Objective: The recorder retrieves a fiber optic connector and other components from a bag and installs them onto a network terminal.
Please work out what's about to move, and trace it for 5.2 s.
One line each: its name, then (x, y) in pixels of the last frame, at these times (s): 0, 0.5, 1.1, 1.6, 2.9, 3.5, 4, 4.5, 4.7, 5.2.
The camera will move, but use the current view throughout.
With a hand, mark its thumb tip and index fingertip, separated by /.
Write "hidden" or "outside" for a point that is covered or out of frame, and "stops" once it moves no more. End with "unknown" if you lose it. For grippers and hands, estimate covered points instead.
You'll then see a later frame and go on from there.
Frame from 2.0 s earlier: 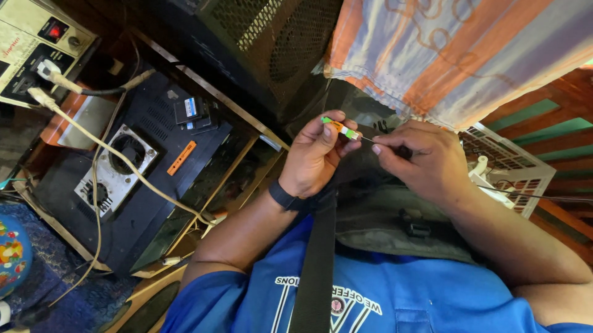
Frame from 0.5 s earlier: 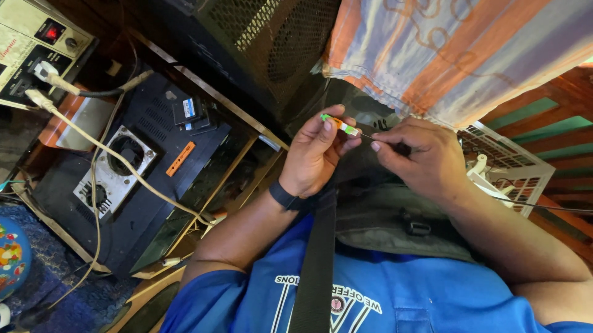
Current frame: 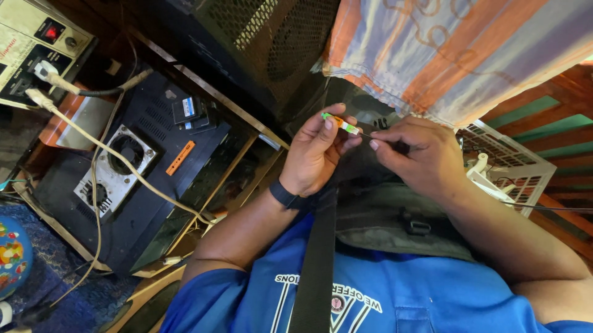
green fiber optic connector: (341, 124) (342, 124) (340, 130) (341, 134) (352, 152) (359, 156) (362, 155) (346, 158) (347, 163) (350, 162)
thin black fiber optic cable: (370, 136) (368, 135) (364, 136) (364, 138) (370, 158) (556, 187) (552, 195) hidden hidden hidden
left hand: (329, 121)/(341, 109) (330, 123)/(343, 109) (342, 133)/(345, 112) (351, 140)/(346, 110) (361, 157)/(362, 149) (347, 161)/(355, 152) (353, 159)/(360, 148) (305, 150)/(311, 139) (272, 154)/(277, 145) (166, 126)/(157, 119)
right hand: (376, 145)/(378, 136) (374, 145)/(376, 135) (369, 146)/(370, 135) (367, 147)/(369, 138) (369, 164)/(373, 171) (367, 160)/(377, 171) (371, 159)/(380, 170) (362, 164)/(366, 176) (359, 172)/(363, 180) (362, 172)/(365, 180)

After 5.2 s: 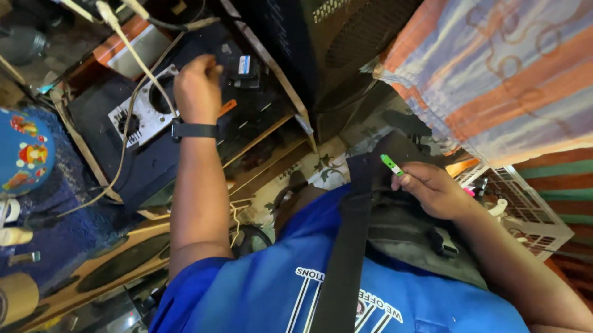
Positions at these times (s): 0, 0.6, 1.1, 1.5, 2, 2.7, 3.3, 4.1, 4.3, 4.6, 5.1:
green fiber optic connector: (391, 165) (404, 161) (402, 164) (395, 167) (389, 165) (399, 179) hidden hidden hidden (387, 161) hidden
thin black fiber optic cable: hidden (564, 259) (563, 248) (564, 249) (550, 234) hidden hidden (591, 254) (592, 257) (584, 249) (453, 180)
left hand: (219, 69)/(213, 59) (382, 154)/(387, 142) (330, 105)/(331, 106) (245, 97)/(237, 99) (280, 123)/(281, 112) (400, 187)/(405, 174) (406, 191)/(420, 177) (391, 176)/(393, 165) (392, 173)/(391, 165) (384, 167)/(382, 161) (285, 112)/(282, 109)
right hand: (401, 178)/(399, 187) (404, 175)/(400, 185) (406, 179)/(403, 189) (400, 181)/(397, 191) (395, 176)/(393, 186) (399, 188)/(396, 188) (403, 183)/(399, 186) (392, 169)/(388, 164) (392, 169)/(388, 162) (386, 171)/(385, 164) (381, 173)/(385, 158)

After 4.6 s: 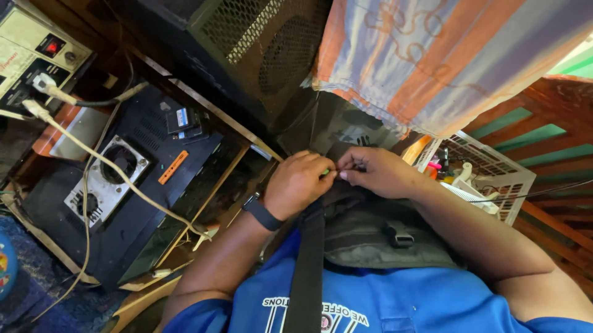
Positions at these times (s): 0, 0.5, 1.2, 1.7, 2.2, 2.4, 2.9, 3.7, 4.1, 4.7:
green fiber optic connector: (326, 172) hidden hidden (152, 106) stops
thin black fiber optic cable: (524, 196) (409, 172) (269, 142) (562, 84) stops
left hand: (334, 176)/(330, 171) (234, 153)/(231, 151) (160, 121)/(153, 127) (197, 143)/(196, 142) (354, 188)/(353, 177) (379, 203)/(381, 194) (402, 201)/(406, 198) (401, 191)/(403, 191) (416, 195)/(419, 197) (473, 203)/(481, 182)
right hand: (343, 177)/(340, 170) (331, 183)/(328, 169) (319, 197)/(317, 190) (313, 188)/(311, 181) (371, 190)/(368, 181) (392, 192)/(391, 186) (406, 200)/(402, 193) (389, 196)/(384, 192) (408, 204)/(400, 201) (494, 209)/(486, 202)

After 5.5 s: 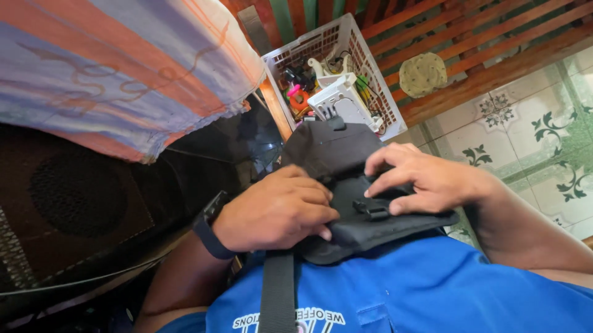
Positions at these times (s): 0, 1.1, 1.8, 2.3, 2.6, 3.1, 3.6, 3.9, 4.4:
left hand: (326, 241)/(332, 220) (295, 151)/(287, 108) (338, 137)/(331, 93) (328, 114)/(331, 93) (326, 148)/(327, 124) (314, 162)/(312, 141) (286, 219)/(282, 211) (229, 282)/(217, 285) outside
right hand: (398, 219)/(371, 195) (389, 105)/(381, 91) (354, 147)/(348, 115) (371, 132)/(365, 114) (324, 165)/(315, 159) (310, 178)/(295, 161) (300, 202)/(295, 191) (249, 254)/(241, 246) outside

